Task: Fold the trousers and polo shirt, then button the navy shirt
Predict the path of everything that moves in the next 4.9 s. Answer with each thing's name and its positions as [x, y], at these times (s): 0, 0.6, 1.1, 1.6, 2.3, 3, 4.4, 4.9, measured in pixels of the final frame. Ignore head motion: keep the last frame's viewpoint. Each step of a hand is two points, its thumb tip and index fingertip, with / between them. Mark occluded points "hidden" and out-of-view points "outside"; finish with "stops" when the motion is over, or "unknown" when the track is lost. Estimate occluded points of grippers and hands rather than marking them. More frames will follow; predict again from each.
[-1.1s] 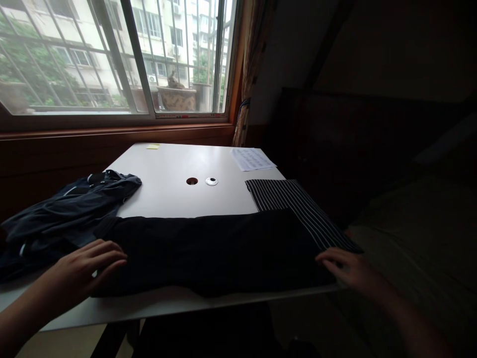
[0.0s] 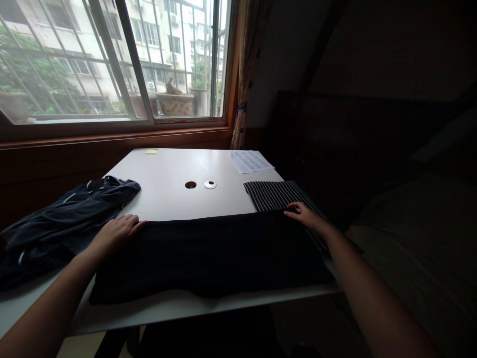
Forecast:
black trousers: [209, 255] [209, 250] [209, 225] [208, 225] [209, 227] hidden [210, 228] [210, 229]
left hand: [143, 226]/[138, 226] [144, 221]/[136, 223] [155, 205]/[145, 210] [173, 238]/[176, 229] [146, 250]/[158, 249] unknown
right hand: [286, 212]/[288, 207] [292, 204]/[293, 202] [279, 182]/[281, 179] [282, 199]/[282, 187] [288, 213]/[287, 202] [300, 224]/[299, 212] [212, 252]/[208, 252] [232, 250]/[227, 252]

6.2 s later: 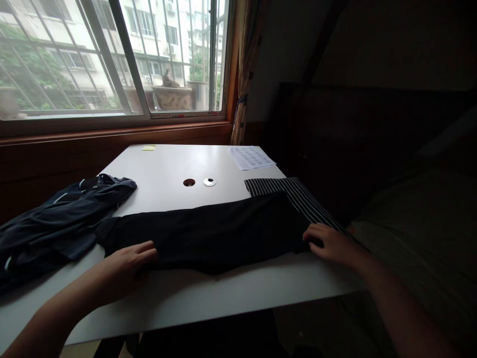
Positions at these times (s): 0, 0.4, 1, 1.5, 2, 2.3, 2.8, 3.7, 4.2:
left hand: [145, 267]/[155, 268] [151, 218]/[151, 210] [149, 217]/[144, 216] [182, 224]/[183, 206] [149, 223]/[144, 208] [119, 225]/[121, 213] [112, 225]/[102, 216] [113, 225]/[102, 219] unknown
right hand: [313, 243]/[306, 242] [285, 192]/[286, 190] [280, 192]/[277, 191] [250, 207]/[246, 195] [261, 203]/[262, 193] [262, 204]/[263, 193] [177, 254]/[179, 247] [140, 255]/[142, 255] [145, 264]/[145, 265]

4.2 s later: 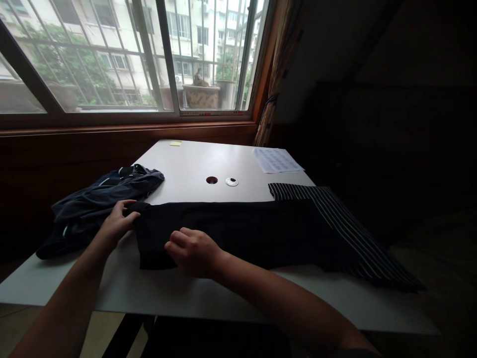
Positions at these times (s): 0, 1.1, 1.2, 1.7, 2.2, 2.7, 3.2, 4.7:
right hand: [172, 253]/[172, 254] [177, 242]/[175, 222] [177, 242]/[175, 222] [177, 242]/[176, 222] [178, 242]/[176, 222] [184, 231]/[187, 211] [188, 228]/[191, 210] [228, 222]/[227, 206]

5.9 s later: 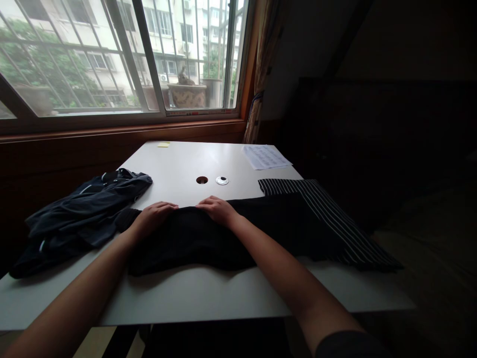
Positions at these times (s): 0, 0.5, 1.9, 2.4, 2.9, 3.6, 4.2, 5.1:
left hand: [173, 213]/[179, 211] [168, 220]/[173, 203] [131, 263]/[145, 263] [157, 255]/[155, 259] [208, 218]/[211, 204] [200, 221]/[202, 203] [200, 222]/[202, 205] unknown
right hand: [205, 208]/[194, 208] [216, 216]/[213, 201] [233, 260]/[224, 260] [232, 260]/[225, 258] [213, 224]/[213, 208] [228, 223]/[231, 206] unknown

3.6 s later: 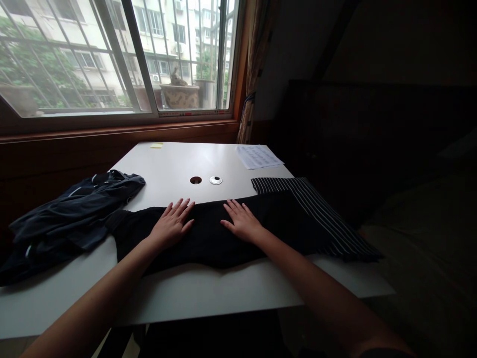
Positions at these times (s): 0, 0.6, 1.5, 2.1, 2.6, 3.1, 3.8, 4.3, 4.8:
black trousers: [216, 234] [216, 234] [216, 234] [216, 234] [216, 234] [215, 233] [203, 235] [183, 246] [187, 245]

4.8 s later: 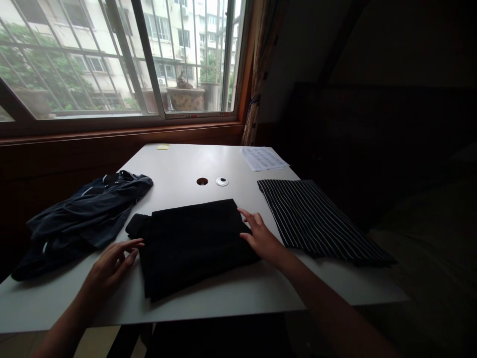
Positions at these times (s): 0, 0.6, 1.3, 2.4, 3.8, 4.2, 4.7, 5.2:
black trousers: [195, 246] [217, 235] [218, 235] [218, 236] [213, 230] [205, 240] stops
left hand: [136, 256]/[140, 242] [150, 229]/[152, 219] [184, 216]/[182, 218] [181, 214]/[178, 217] [175, 196]/[173, 192] [163, 213]/[162, 209] [162, 211]/[164, 204] [196, 230]/[191, 209]
right hand: [245, 231]/[239, 209] [229, 275]/[224, 259] [211, 295]/[211, 278] [215, 295]/[218, 284] [198, 269]/[195, 264] [166, 301]/[162, 294] [185, 284]/[178, 276] [220, 249]/[215, 226]

